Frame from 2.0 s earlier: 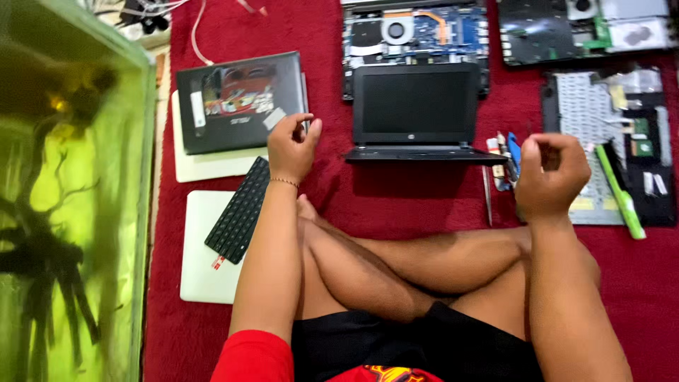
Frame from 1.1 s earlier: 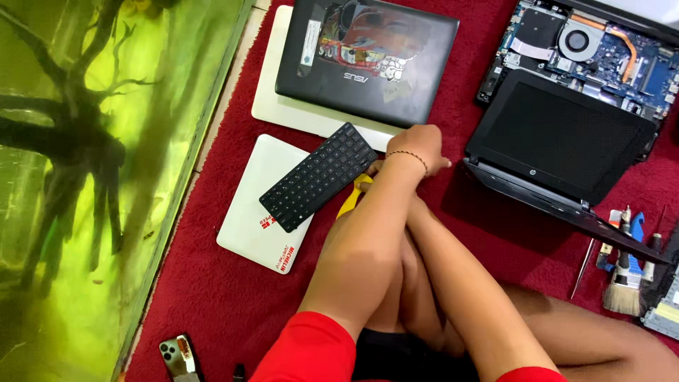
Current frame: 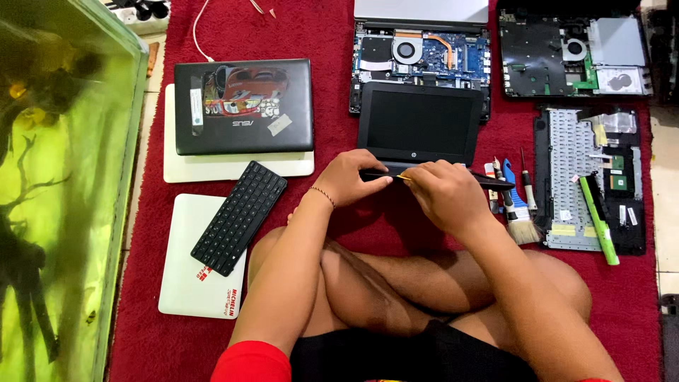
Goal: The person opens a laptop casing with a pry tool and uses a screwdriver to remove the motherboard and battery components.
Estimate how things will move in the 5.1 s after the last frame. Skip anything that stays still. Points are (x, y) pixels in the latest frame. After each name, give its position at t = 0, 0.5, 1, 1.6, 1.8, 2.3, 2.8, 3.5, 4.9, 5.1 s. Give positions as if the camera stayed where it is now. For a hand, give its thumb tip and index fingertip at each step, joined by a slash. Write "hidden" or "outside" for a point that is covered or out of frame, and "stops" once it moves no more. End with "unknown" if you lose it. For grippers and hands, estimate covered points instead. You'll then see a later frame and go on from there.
small black HP laptop: (418, 136) (418, 137) (418, 136) (418, 137) (419, 135) (420, 130) (420, 129) (419, 167) stops
laptop bottom cover: hidden (390, 184) (429, 179) (432, 177) (433, 175) (433, 166) (430, 165) (427, 187) (422, 184) (421, 180)
yellow plastic pry tool: (404, 178) (399, 180) (411, 182) (498, 183) (523, 180) (493, 176) (517, 183) (516, 177) (507, 160) (499, 155)
left hand: (388, 182)/(387, 173) (389, 178)/(387, 171) (387, 179)/(387, 173) (387, 180)/(387, 174) (387, 177)/(387, 169) (385, 160)/(385, 151) (389, 158)/(386, 155) (388, 156)/(375, 159) (376, 164)/(375, 142) (376, 175)/(377, 132)
right hand: (409, 181)/(409, 178) (407, 183)/(406, 181) (421, 183)/(421, 182) (494, 185)/(501, 183) (515, 181)/(518, 180) (493, 183)/(493, 185) (493, 175)/(501, 163) (488, 178)/(511, 166) (477, 173)/(495, 157) (473, 166)/(492, 152)

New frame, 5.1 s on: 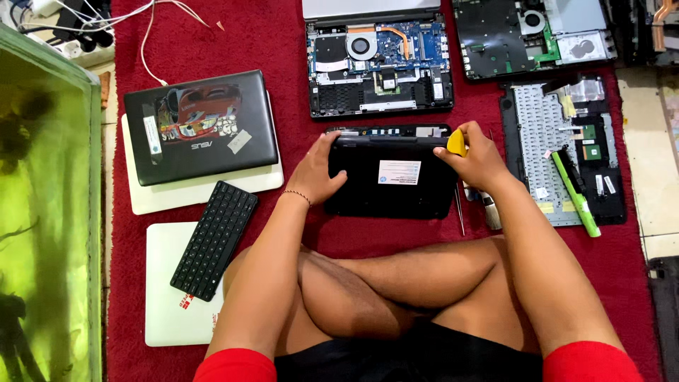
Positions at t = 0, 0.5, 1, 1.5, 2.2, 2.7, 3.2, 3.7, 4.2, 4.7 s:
laptop bottom cover: (390, 176) (394, 179) (395, 133) (387, 166) (382, 166) (382, 169) (376, 151) (211, 223) (209, 247) (203, 250)
yellow plastic pry tool: (456, 143) (468, 144) (487, 162) (458, 195) (497, 180) (495, 178) stops
black and silver screwdriver: hidden hidden hidden (487, 166) (487, 166) (487, 166) (487, 166) (487, 166) (487, 166) (467, 159)
left hand: (343, 177)/(338, 134) (336, 165)/(332, 129) (325, 145)/(321, 147) (330, 205)/(332, 191) (326, 190)/(320, 167) (330, 197)/(321, 176) (305, 187)/(293, 168) (194, 287)/(171, 286) (188, 300)/(148, 306) (351, 182)/(331, 155)
right hand: (440, 155)/(458, 138) (447, 155)/(466, 143) (466, 157)/(480, 149) (451, 209)/(452, 194) (489, 174)/(505, 162) (467, 159)/(474, 154) (434, 154)/(440, 148) (250, 191)/(233, 178) (299, 193)/(289, 183) (470, 176)/(476, 161)

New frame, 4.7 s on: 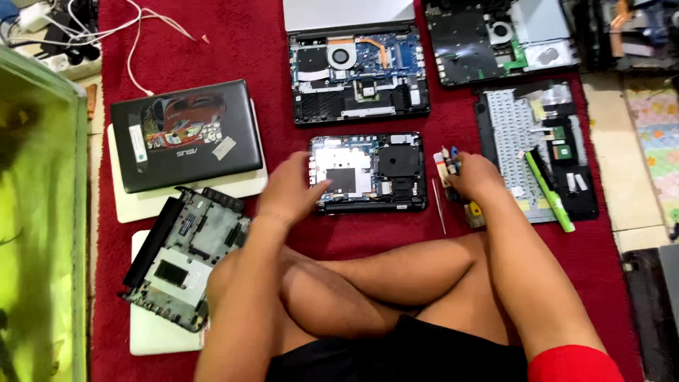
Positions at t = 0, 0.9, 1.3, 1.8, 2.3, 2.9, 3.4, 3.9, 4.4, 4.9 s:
black and silver screwdriver: (449, 162) (431, 154) (430, 162) (430, 167) (411, 167) (352, 162) (345, 165) (341, 164) (338, 165) (335, 165)
left hand: (331, 183)/(312, 158) (324, 196)/(309, 168) (310, 190)/(307, 173) (315, 191)/(313, 182) (318, 195)/(316, 191) (283, 160)/(282, 146) (283, 164)/(282, 150) stops
right hand: (449, 177)/(455, 163) (421, 162)/(433, 168) (420, 166)/(432, 169) (421, 172)/(433, 176) (402, 177)/(412, 165) (344, 164)/(341, 158) (333, 160)/(336, 153) (326, 159)/(328, 155) stops

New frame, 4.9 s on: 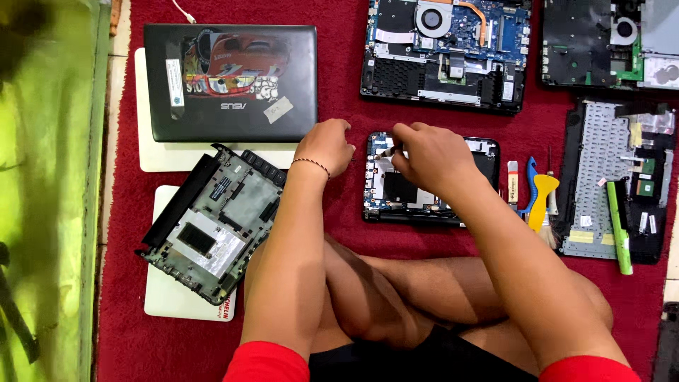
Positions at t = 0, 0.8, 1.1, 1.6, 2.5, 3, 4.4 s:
black and silver screwdriver: (393, 152) (397, 151) (399, 150) (399, 151) (379, 143) stops
left hand: (348, 147)/(348, 129) (348, 148)/(347, 130) (349, 147)/(348, 130) (349, 147)/(347, 130) (353, 154)/(355, 152) (363, 154)/(365, 157) (369, 160)/(377, 153)
right hand: (399, 153)/(400, 149) (406, 154)/(407, 146) (411, 153)/(412, 146) (407, 155)/(409, 148) (383, 150)/(394, 136) (380, 148)/(387, 123) (397, 148)/(391, 132)

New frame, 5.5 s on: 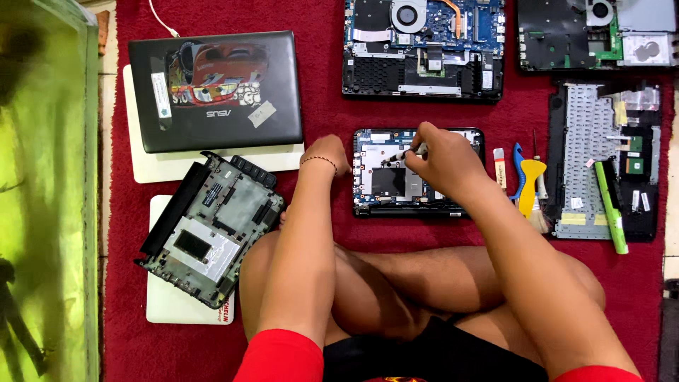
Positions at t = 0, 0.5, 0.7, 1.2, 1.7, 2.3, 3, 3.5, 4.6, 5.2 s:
black and silver screwdriver: (405, 155) (403, 157) (407, 157) (402, 162) (389, 162) (386, 152) (392, 155) (394, 157) (407, 154) (433, 182)
left hand: (342, 165)/(339, 163) (367, 190)/(363, 180) (399, 222)/(395, 217) (408, 230)/(400, 228) (386, 207)/(384, 207) (362, 164)/(363, 160) (366, 166)/(374, 161) (370, 164)/(379, 159) (381, 167)/(384, 163) (390, 209)/(388, 205)
right hand: (412, 155)/(418, 148) (409, 156)/(414, 150) (411, 157)/(417, 150) (400, 163)/(404, 162) (396, 159)/(401, 157) (392, 150)/(396, 136) (393, 161)/(389, 137) (403, 169)/(392, 137) (416, 150)/(423, 146) (431, 184)/(439, 176)

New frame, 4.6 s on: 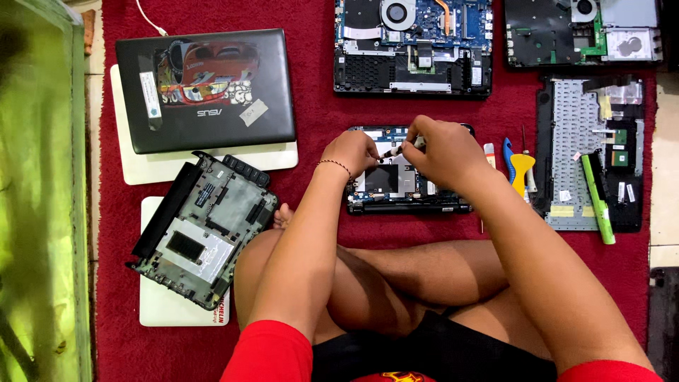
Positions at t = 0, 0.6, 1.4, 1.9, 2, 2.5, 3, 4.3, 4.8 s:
black and silver screwdriver: (399, 150) (424, 177) (417, 183) (409, 187) (405, 189) (393, 181) (395, 185) (405, 184) (409, 185)
left hand: (373, 164)/(377, 160) (383, 206)/(381, 202) (379, 191)/(375, 191) (364, 171)/(364, 168) (364, 170)/(363, 168) (356, 165)/(355, 164) (356, 167)/(355, 166) (357, 170)/(361, 172) (363, 176)/(369, 175)
right hand: (407, 146)/(414, 142) (422, 179)/(430, 171) (417, 183)/(423, 177) (410, 189)/(417, 187) (405, 192)/(411, 189) (409, 188)/(400, 188) (403, 189)/(381, 163) (414, 185)/(406, 168) (414, 187)/(413, 175)

